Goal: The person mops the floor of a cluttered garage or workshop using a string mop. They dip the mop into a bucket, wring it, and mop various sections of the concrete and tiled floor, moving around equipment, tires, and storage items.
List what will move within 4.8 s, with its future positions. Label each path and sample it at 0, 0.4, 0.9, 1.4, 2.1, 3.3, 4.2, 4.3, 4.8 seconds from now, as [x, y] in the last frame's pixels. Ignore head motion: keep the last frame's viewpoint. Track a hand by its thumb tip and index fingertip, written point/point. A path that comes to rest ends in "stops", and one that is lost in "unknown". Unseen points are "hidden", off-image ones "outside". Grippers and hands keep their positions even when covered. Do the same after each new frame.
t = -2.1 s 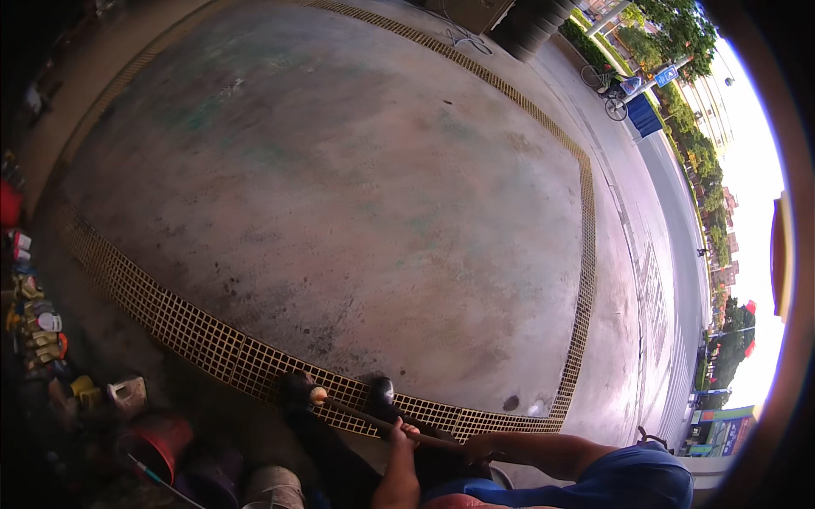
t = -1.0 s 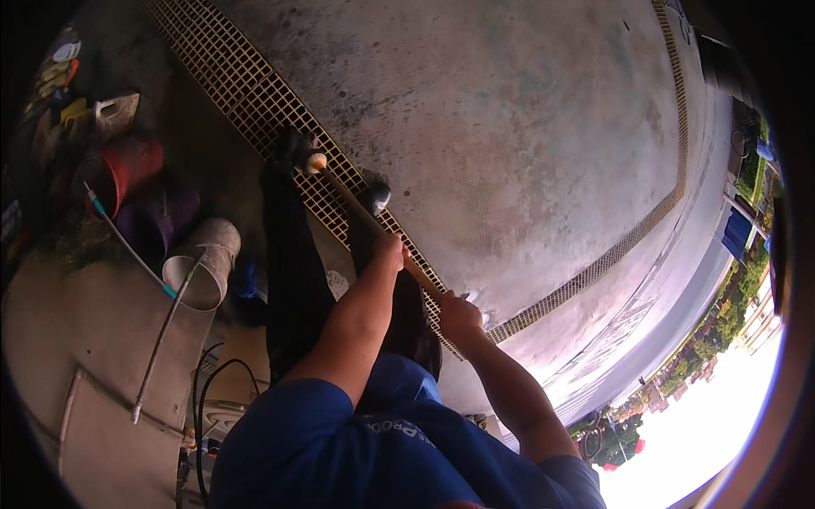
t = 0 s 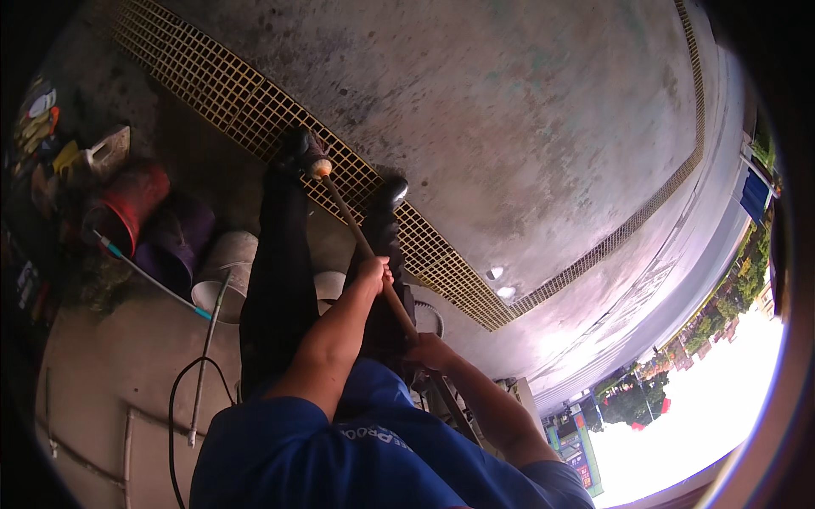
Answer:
string mop with wooden handle: [364, 246] [370, 245] [393, 250] [382, 242] [209, 160] hidden hidden hidden hidden
left hand: [388, 256]/[382, 262] [394, 251]/[388, 256] [416, 248]/[415, 257] [400, 246]/[397, 253] [264, 153]/[266, 148] unknown
right hand: [406, 357]/[408, 353] [416, 347]/[420, 345] [466, 359]/[474, 356] [439, 362]/[440, 357] [366, 310]/[378, 292] unknown

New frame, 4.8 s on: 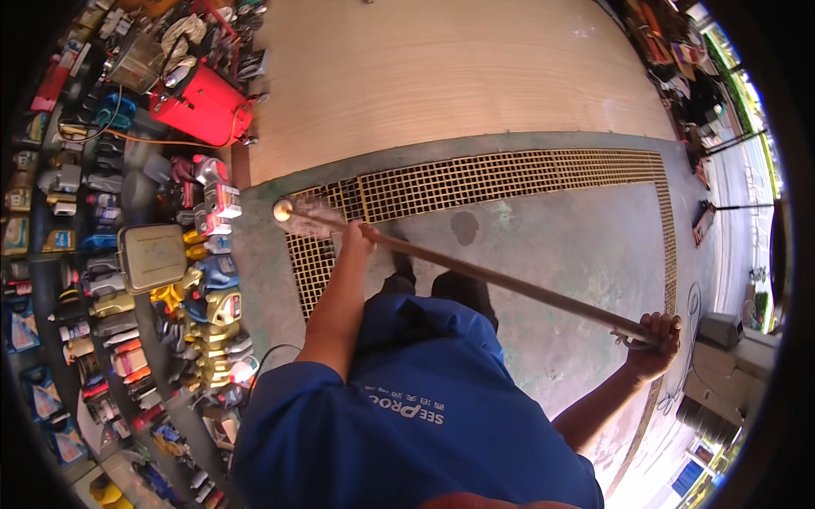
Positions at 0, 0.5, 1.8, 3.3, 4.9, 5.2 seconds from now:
string mop with wooden handle: [388, 242] [386, 104] [344, 17] outside outside outside
left hand: [359, 222]/[360, 225] [355, 116]/[356, 119] [358, 41]/[357, 47] [392, 7]/[397, 10] outside outside
right hand: [676, 339]/[676, 323] [475, 96]/[474, 95] outside outside outside outside

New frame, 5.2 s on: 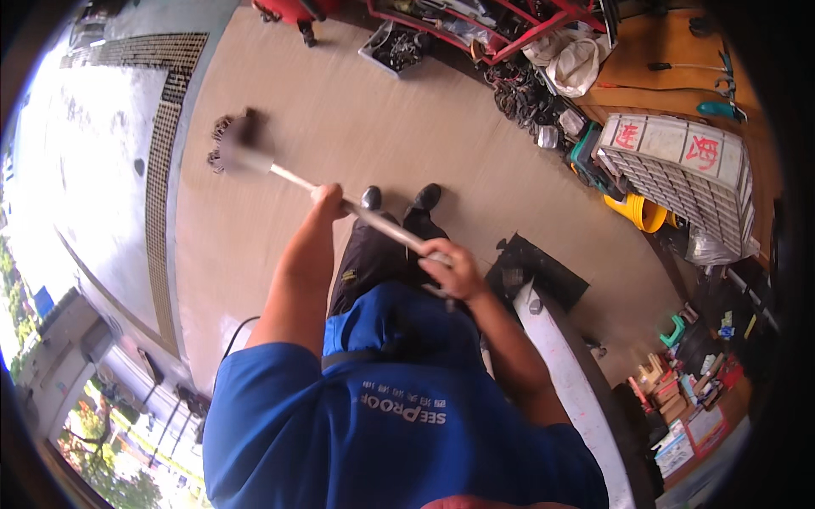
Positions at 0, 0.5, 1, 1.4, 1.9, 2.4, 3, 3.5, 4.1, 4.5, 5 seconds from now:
string mop with wooden handle: [354, 209] [468, 219] [346, 255] [515, 218] [578, 199] [589, 198] [623, 216] [637, 246] [602, 258] [634, 278] [661, 276]
left hand: [341, 190]/[341, 195] [472, 196]/[471, 197] [337, 240]/[339, 241] [485, 205]/[487, 213] [543, 176]/[545, 183] [548, 179]/[549, 186] [591, 187]/[586, 192] [613, 237]/[606, 237] [562, 234]/[560, 240] [595, 264]/[595, 265] [644, 255]/[640, 259]
right hand: [428, 265]/[427, 257] [661, 409]/[663, 369] [426, 280]/[425, 273] [668, 253]/[662, 247] [694, 291]/[693, 287] [680, 273]/[680, 268] [683, 295]/[685, 292] [711, 329]/[713, 327] [679, 297]/[679, 292] [704, 307]/[704, 303] [707, 320]/[708, 318]

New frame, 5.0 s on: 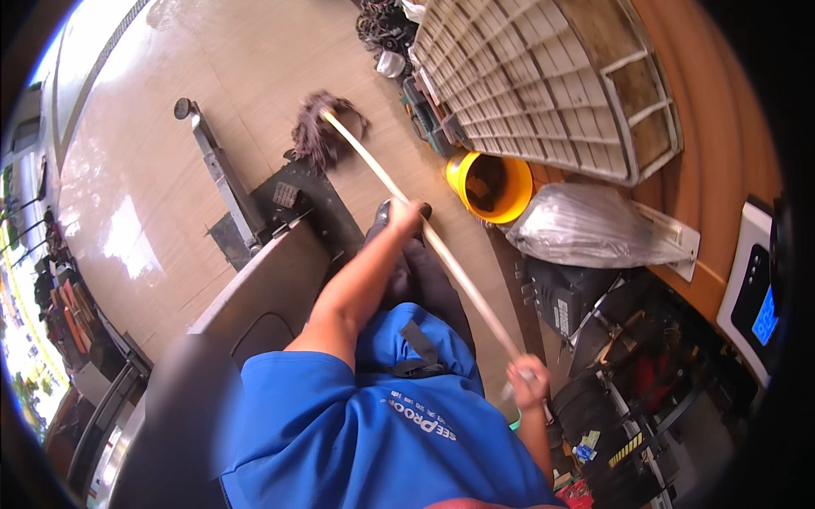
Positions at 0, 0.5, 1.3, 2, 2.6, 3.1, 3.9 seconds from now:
string mop with wooden handle: [425, 228] [433, 254] [467, 342] [520, 388] [487, 397] [500, 417] [468, 425]
left hand: [422, 202]/[415, 207] [413, 227]/[409, 230] [455, 308]/[450, 309] [514, 362]/[511, 366] [473, 364]/[469, 364] [491, 394]/[491, 394] [447, 398]/[446, 398]
right hand: [513, 370]/[518, 367] [487, 344]/[490, 339] [520, 437]/[521, 433] [545, 469]/[546, 465] [523, 459]/[525, 456] [534, 473]/[536, 470] [505, 459]/[506, 457]

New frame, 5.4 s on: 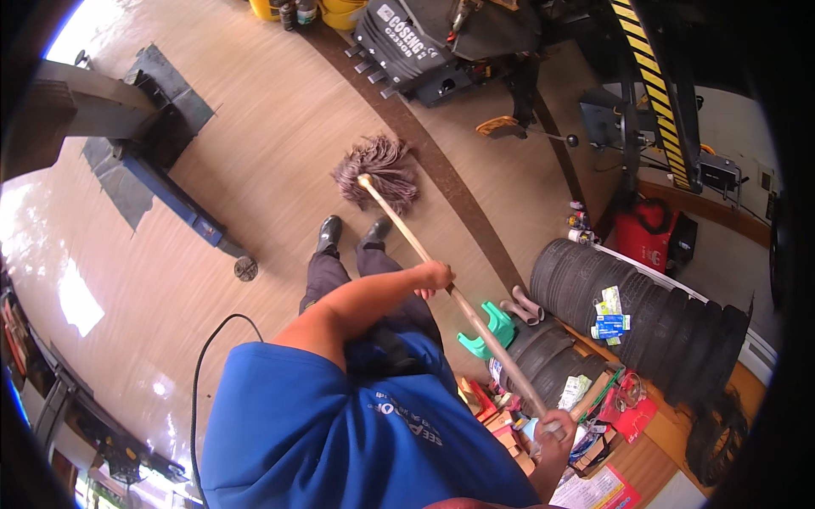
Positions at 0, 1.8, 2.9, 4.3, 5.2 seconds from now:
string mop with wooden handle: [419, 249] [375, 335] [517, 299] [601, 215] [627, 164]
left hand: [447, 274]/[440, 286] [360, 299]/[350, 302] [503, 314]/[493, 297] [590, 232]/[582, 213] [620, 185]/[611, 169]
right hand: [540, 428]/[543, 422] [460, 416]/[462, 408] [521, 402]/[527, 394] [624, 279]/[622, 271] [665, 223]/[660, 222]

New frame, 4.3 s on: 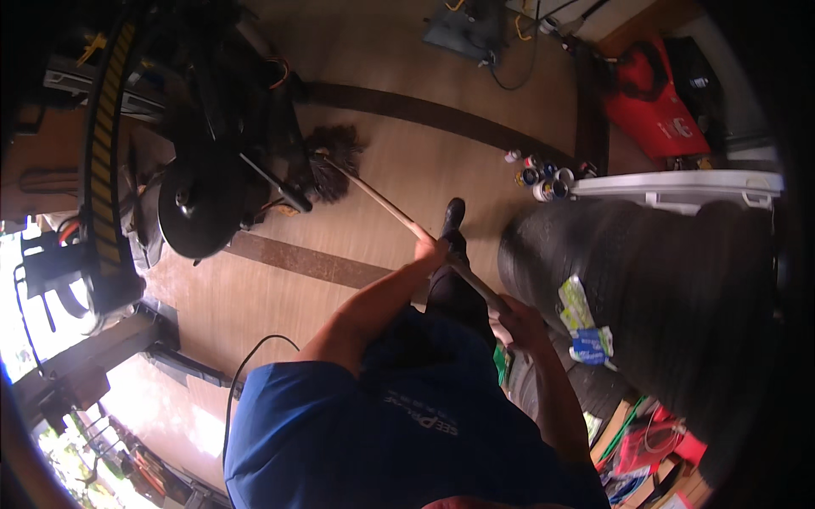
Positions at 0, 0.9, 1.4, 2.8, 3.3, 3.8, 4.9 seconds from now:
string mop with wooden handle: [410, 225] [437, 82] [418, 12] outside outside outside outside
left hand: [444, 243]/[413, 227] [478, 112]/[445, 105] [461, 44]/[459, 46] outside outside outside outside
right hand: [500, 314]/[496, 299] [574, 108]/[570, 112] outside outside outside outside outside

